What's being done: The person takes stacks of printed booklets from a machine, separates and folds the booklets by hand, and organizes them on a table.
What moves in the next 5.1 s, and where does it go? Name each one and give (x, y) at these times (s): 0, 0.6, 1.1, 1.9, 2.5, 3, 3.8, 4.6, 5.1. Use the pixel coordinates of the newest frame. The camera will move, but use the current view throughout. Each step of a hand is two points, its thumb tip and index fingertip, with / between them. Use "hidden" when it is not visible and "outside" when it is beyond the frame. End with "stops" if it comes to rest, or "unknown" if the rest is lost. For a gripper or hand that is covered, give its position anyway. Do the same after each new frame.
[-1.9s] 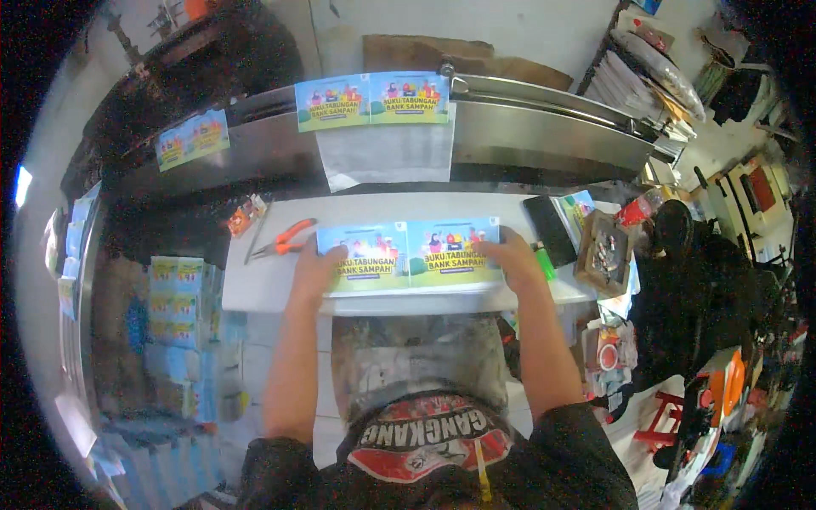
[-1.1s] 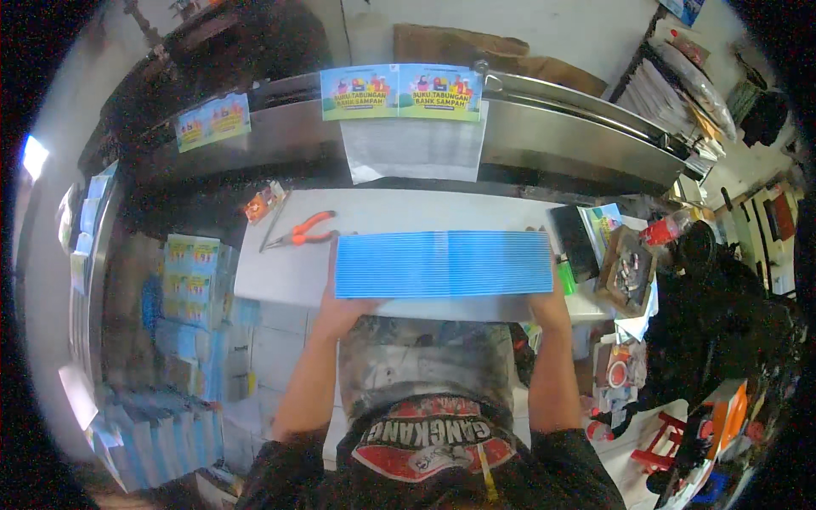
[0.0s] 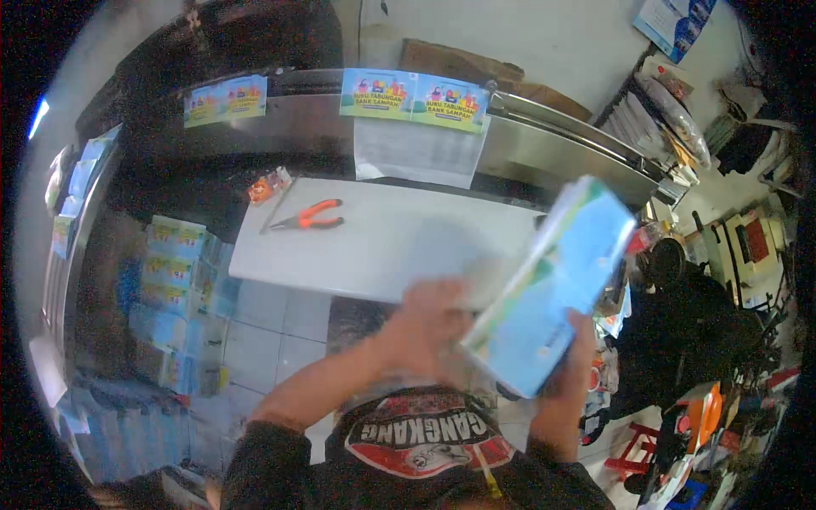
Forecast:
stack of blue booklets: (551, 287) (555, 256) (435, 253) (458, 267) (453, 280) (456, 268) stops
blue booklet: hidden hidden hidden hidden (451, 233) (469, 201) (396, 98) stops
blue booklet: hidden hidden hidden hidden hidden hidden hidden (576, 61) (410, 99)
left hand: (462, 339)/(468, 290) (451, 321)/(447, 301) (384, 276)/(363, 222) (398, 251)/(377, 239) (380, 264)/(363, 235) (392, 271)/(372, 237) (378, 248)/(372, 222) (401, 266)/(381, 227) (394, 264)/(387, 231)
right hand: (568, 311)/(561, 295) (580, 301)/(593, 244) (489, 280)/(475, 227) (516, 275)/(538, 250) (482, 254)/(476, 236) (503, 189)/(498, 177) (479, 314)/(475, 269) (608, 111)/(605, 90) (537, 227)/(535, 195)

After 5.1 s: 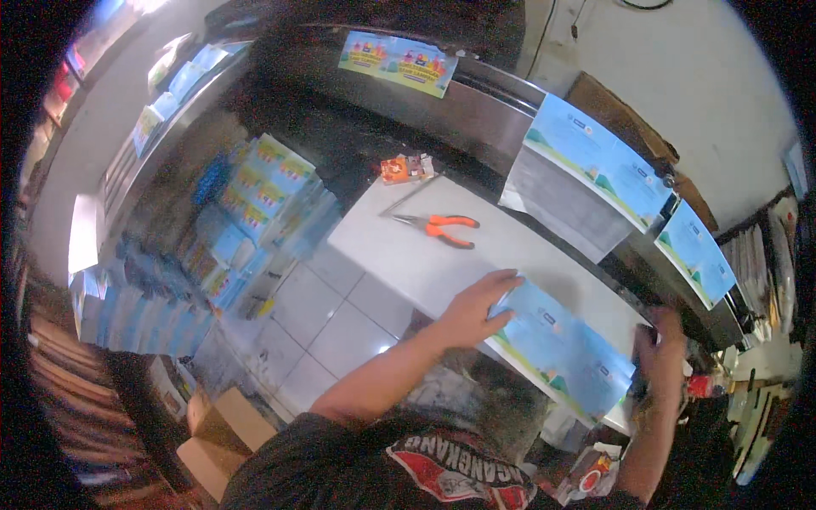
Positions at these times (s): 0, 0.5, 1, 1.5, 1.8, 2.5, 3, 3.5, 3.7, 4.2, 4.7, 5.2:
stack of blue booklets: (564, 347) (557, 338) (560, 341) (560, 337) (554, 335) (560, 341) (557, 340) (545, 349) (562, 344) (559, 344) (556, 343) (563, 342)
blue booklet: hidden (554, 325) (708, 230) (392, 61) (392, 61) (392, 61) (392, 61) (392, 61) (392, 61) (392, 61) (392, 61) hidden
blue booklet: hidden hidden hidden hidden (542, 321) (699, 244) (586, 148) stops
blue booklet: hidden hidden hidden hidden hidden hidden hidden (523, 270) (741, 183) (677, 222) stops
blue booklet: hidden hidden hidden hidden hidden hidden hidden hidden hidden hidden (551, 325) (711, 221)
right hand: (643, 341)/(656, 311) (590, 385)/(588, 358) (725, 270)/(727, 249) (558, 394)/(578, 359) (565, 391)/(573, 362) (707, 285)/(707, 267) (563, 392)/(582, 357) (658, 319)/(656, 310) (752, 266)/(757, 244) (648, 329)/(660, 303) (602, 365)/(602, 347) (729, 272)/(733, 253)

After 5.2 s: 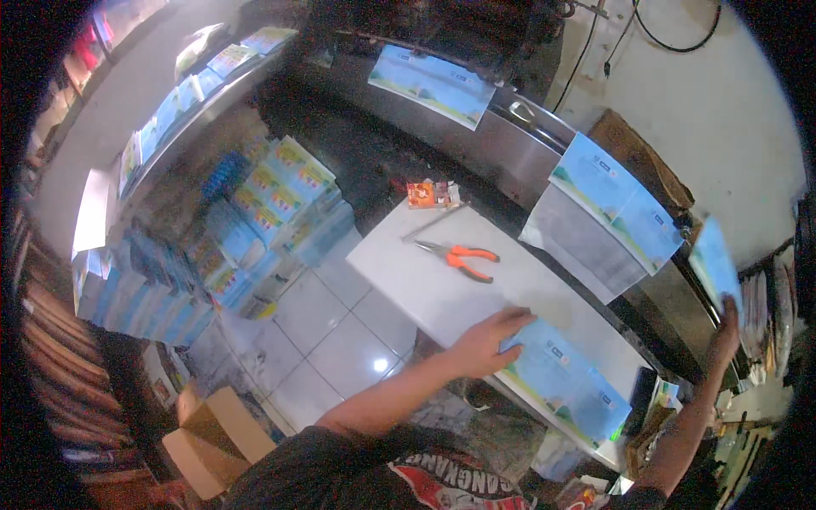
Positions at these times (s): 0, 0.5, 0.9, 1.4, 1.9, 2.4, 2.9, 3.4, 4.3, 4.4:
blue booklet: (715, 268) (695, 299) (695, 299) (695, 299) (695, 299) (695, 299) (695, 299) (695, 299) hidden hidden
blue booklet: hidden hidden (555, 368) (670, 315) (702, 296) (616, 201) stops
blue booklet: hidden hidden hidden hidden hidden (561, 364) (722, 277) (618, 201) stops
left hand: (518, 349)/(530, 315) (517, 349)/(528, 314) (514, 332)/(523, 306) (521, 346)/(528, 310) (519, 351)/(530, 315) (518, 341)/(526, 312) (523, 347)/(527, 310) (522, 346)/(526, 311) (524, 355)/(534, 318) (524, 355)/(535, 318)
right hand: (727, 316)/(733, 298) (585, 406)/(609, 373) (543, 423)/(568, 386) (713, 342)/(714, 328) (679, 347)/(686, 335) (568, 419)/(575, 396) (726, 319)/(730, 299) (586, 404)/(610, 383) (713, 320)/(718, 303) (703, 324)/(708, 308)

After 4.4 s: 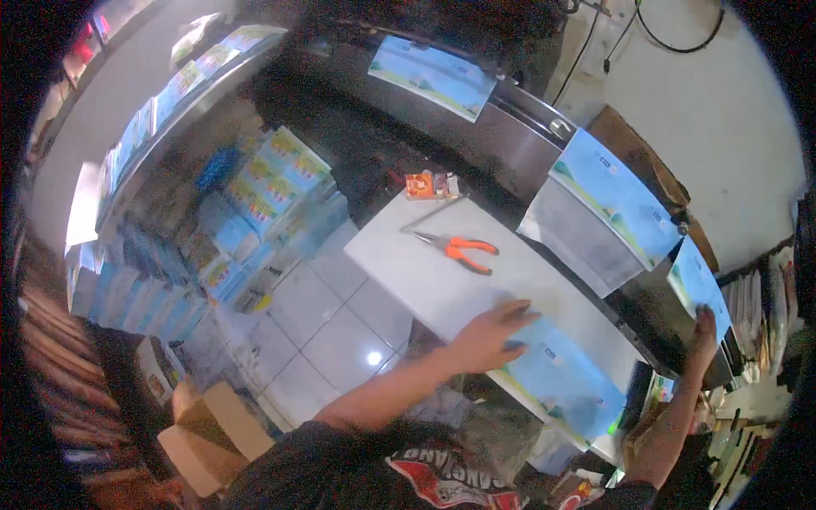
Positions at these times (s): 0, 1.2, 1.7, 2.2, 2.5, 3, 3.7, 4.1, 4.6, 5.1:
stack of blue booklets: (564, 379) (560, 378) (562, 379) (559, 373) (560, 372) (563, 369) (555, 379) (557, 369) (561, 362) (564, 374)
blue booklet: (700, 288) (618, 198) (618, 198) (618, 198) (618, 198) (618, 198) (618, 198) hidden hidden hidden
blue booklet: hidden (745, 256) (425, 75) stops
blue booklet: hidden hidden hidden (566, 364) (685, 295) (691, 283) (609, 193) stops
blue booklet: hidden hidden hidden hidden hidden hidden (563, 362) (718, 254) hidden (704, 299)
left hand: (522, 350)/(534, 313) (514, 345)/(523, 312) (517, 344)/(527, 315) (516, 334)/(522, 305) (526, 350)/(531, 316) (521, 348)/(532, 320) (518, 340)/(527, 309) (513, 343)/(526, 315) (508, 338)/(521, 310) (514, 343)/(524, 317)
right hand: (701, 322)/(706, 305) (746, 312)/(756, 293) (653, 357)/(666, 339) (568, 421)/(573, 396) (724, 333)/(730, 312) (689, 324)/(693, 307) (613, 390)/(618, 378) (729, 308)/(735, 294) (779, 357)/(786, 352) (684, 348)/(688, 329)

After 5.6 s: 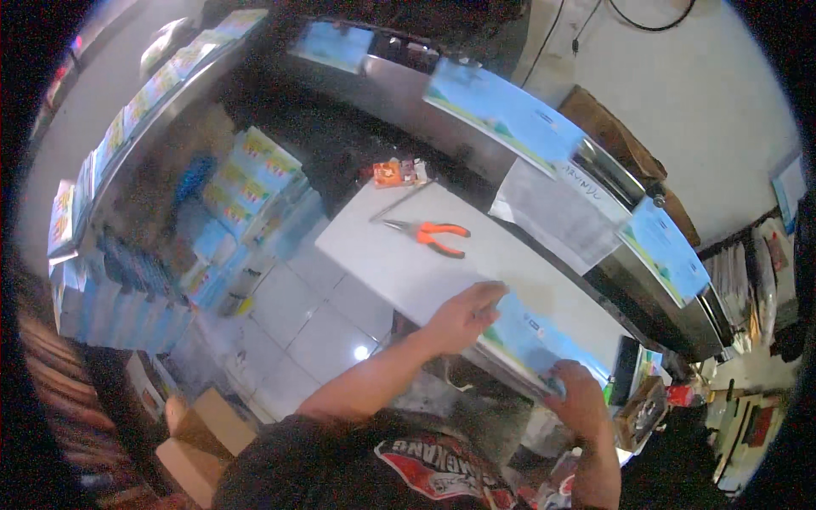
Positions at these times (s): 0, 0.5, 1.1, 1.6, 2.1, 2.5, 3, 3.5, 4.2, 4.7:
blue booklet: (546, 342) (714, 229) (572, 169) (572, 169) (572, 169) (572, 169) (572, 169) (572, 169) (572, 169) hidden
blue booklet: hidden hidden hidden (606, 310) (678, 270) (576, 171) stops
blue booklet: hidden hidden hidden hidden hidden hidden (653, 280) (673, 262) (395, 65) (395, 65)
blue booklet: hidden hidden hidden hidden hidden hidden hidden hidden (546, 336) (683, 259)
left hand: (499, 316)/(503, 291) (504, 321)/(505, 290) (504, 319)/(506, 287) (498, 310)/(502, 283) (511, 331)/(518, 298) (504, 326)/(509, 292) (502, 314)/(502, 287) (510, 320)/(508, 290) (498, 312)/(500, 288) (506, 313)/(505, 287)
right hand: (546, 398)/(557, 373) (727, 281)/(729, 263) (544, 398)/(567, 365) (668, 310)/(671, 301) (677, 304)/(681, 288) (537, 392)/(557, 364) (692, 303)/(693, 289) (674, 307)/(680, 291) (589, 360)/(588, 345) (694, 289)/(696, 270)

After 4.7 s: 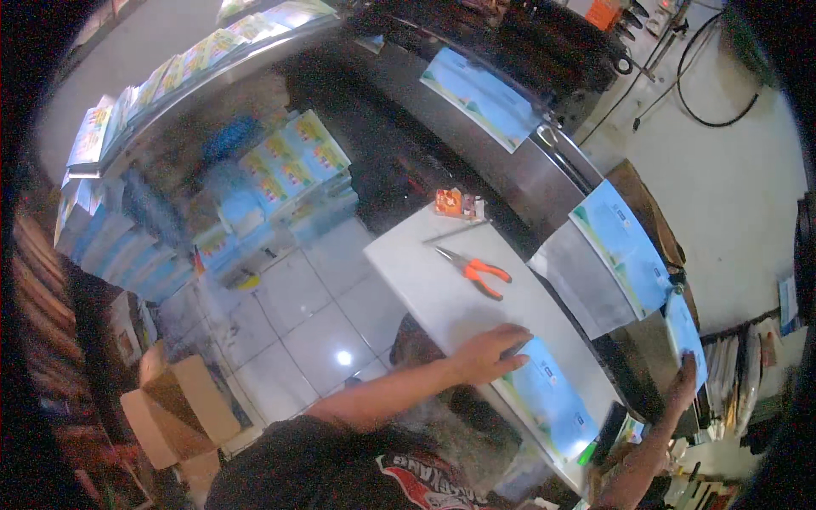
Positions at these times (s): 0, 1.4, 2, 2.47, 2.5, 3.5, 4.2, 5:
stack of blue booklets: (551, 398) (546, 396) (542, 390) (534, 400) (534, 402) (539, 393) stops
blue booklet: (685, 342) (623, 249) (623, 249) (623, 249) (623, 249) (623, 249) hidden hidden
blue booklet: hidden (709, 327) (668, 327) stops
blue booklet: hidden hidden hidden (554, 385) (567, 383) (625, 251) stops
blue booklet: hidden hidden hidden hidden hidden hidden (746, 314) (681, 356)
right hand: (688, 371)/(693, 354) (704, 372)/(712, 354) (549, 431)/(576, 398) (593, 413)/(595, 401) (608, 406)/(608, 396) (534, 432)/(561, 398) (724, 374)/(737, 355) (527, 438)/(553, 404)

